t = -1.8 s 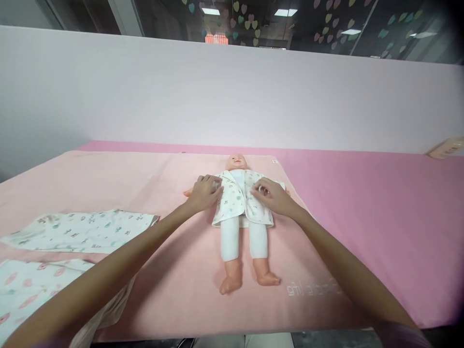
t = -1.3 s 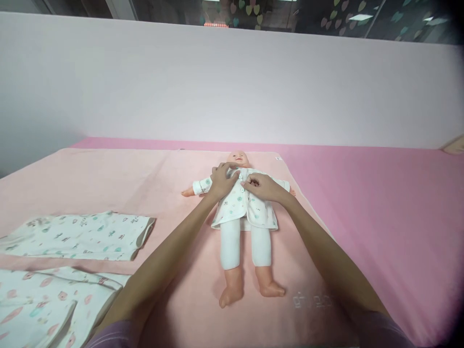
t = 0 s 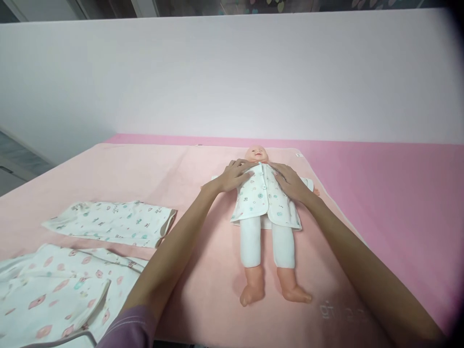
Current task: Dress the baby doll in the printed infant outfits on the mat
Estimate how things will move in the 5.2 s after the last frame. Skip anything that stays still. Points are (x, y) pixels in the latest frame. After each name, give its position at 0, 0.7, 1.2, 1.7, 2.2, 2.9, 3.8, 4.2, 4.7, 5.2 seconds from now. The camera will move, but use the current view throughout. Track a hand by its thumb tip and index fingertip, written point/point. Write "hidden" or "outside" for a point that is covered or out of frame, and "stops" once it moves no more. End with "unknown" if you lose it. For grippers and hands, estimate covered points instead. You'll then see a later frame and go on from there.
left hand: (251, 172)/(258, 164) (254, 175)/(260, 164) (253, 175)/(258, 164) (245, 229)/(248, 205) (234, 227)/(231, 221) (228, 225)/(227, 222) (229, 226)/(229, 219) (227, 222)/(227, 215) (231, 186)/(224, 173) (227, 185)/(228, 180)
right hand: (275, 173)/(266, 163) (257, 193)/(274, 200) (262, 199)/(272, 201) (276, 220)/(281, 219) (269, 221)/(272, 221) (257, 207)/(266, 218) (267, 214)/(275, 222) (311, 221)/(308, 216) (301, 190)/(302, 172) (299, 191)/(293, 179)

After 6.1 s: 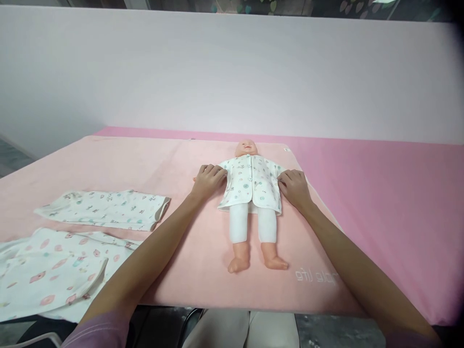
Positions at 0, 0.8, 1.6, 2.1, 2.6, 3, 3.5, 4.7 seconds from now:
left hand: (223, 175)/(225, 175) (218, 177)/(214, 176) (203, 171)/(209, 168) (205, 172)/(209, 172) (199, 173)/(203, 171) (201, 171)/(203, 170) (196, 173)/(194, 173) (214, 186)/(206, 181)
right hand: (282, 180)/(279, 182) (291, 183)/(288, 181) (298, 179)/(292, 170) (293, 177)/(289, 175) (293, 175)/(290, 176) (295, 177)/(289, 175) (302, 175)/(303, 173) (294, 182)/(299, 179)

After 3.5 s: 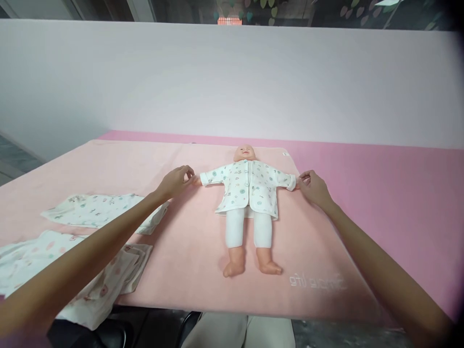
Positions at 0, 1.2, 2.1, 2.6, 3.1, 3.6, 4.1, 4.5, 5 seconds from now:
white printed baby shirt: (248, 186) (247, 186) (219, 190) (221, 199) (214, 197) stops
white printed baby pants: (103, 210) (103, 210) (103, 210) (103, 210) (103, 210) (80, 222) outside outside hidden
left hand: (195, 178)/(193, 177) (212, 190)/(204, 185) (194, 187)/(191, 186) (229, 169)/(228, 169) (199, 185)/(188, 182) (152, 215)/(143, 218) (172, 347)/(189, 321) (211, 338)/(210, 295) unknown
right hand: (299, 180)/(300, 177) (289, 188)/(295, 184) (305, 199)/(308, 196) (266, 174)/(268, 170) (288, 210)/(284, 192) outside outside/(233, 288) outside unknown

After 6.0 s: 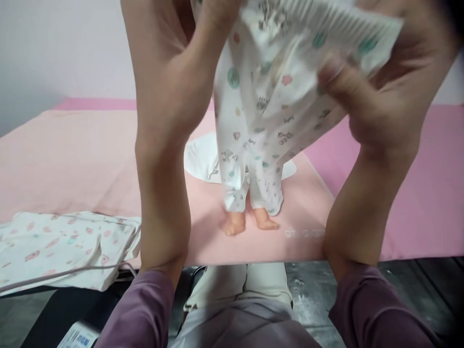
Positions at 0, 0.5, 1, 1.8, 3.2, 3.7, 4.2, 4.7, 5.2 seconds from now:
white printed baby pants: (268, 97) (272, 114) (275, 131) (255, 123) (276, 113) (279, 113) (274, 92) (248, 190) (240, 237)

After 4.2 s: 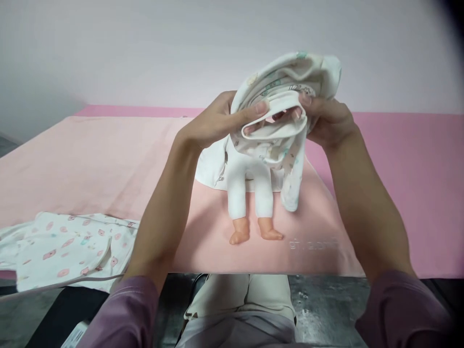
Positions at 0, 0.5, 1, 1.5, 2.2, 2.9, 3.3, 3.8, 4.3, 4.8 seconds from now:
white printed baby pants: (281, 111) (254, 200) (244, 245) (250, 220) (260, 221) (258, 219) (258, 223) (261, 223) (263, 219) (262, 216)
left hand: (266, 108)/(254, 129) (247, 205)/(248, 195) (234, 247)/(232, 247) (225, 222)/(225, 216) (268, 202)/(269, 197) (264, 192)/(258, 193) (260, 207)/(263, 199) (262, 201)/(260, 199) (256, 218)/(258, 212) (256, 209)/(262, 201)
right hand: (295, 101)/(289, 119) (256, 196)/(260, 195) (255, 237)/(249, 225) (254, 224)/(248, 214) (273, 201)/(271, 196) (280, 208)/(264, 206) (280, 233)/(253, 203) (273, 210)/(260, 201) (274, 205)/(263, 203) (278, 212)/(271, 213)

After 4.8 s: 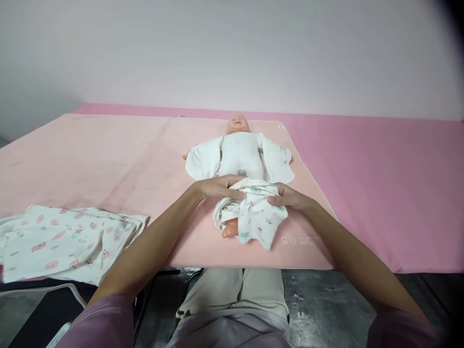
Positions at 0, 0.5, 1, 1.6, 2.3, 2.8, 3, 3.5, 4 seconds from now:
white printed baby pants: (253, 209) (249, 207) (250, 209) (249, 207) (255, 211) (263, 231) (262, 229) (253, 220) (248, 212)
left hand: (247, 201)/(254, 195) (244, 201)/(247, 200) (248, 207)/(245, 207) (242, 219)/(247, 210) (256, 210)/(260, 199) (255, 224)/(265, 212) (254, 227)/(265, 212) (250, 221)/(252, 202) (252, 217)/(245, 203)
right hand: (269, 204)/(263, 206) (265, 197)/(255, 200) (266, 210)/(260, 210) (268, 208)/(260, 209) (262, 210)/(262, 202) (276, 236)/(278, 223) (275, 233)/(274, 225) (267, 227)/(268, 218) (259, 202)/(263, 200)

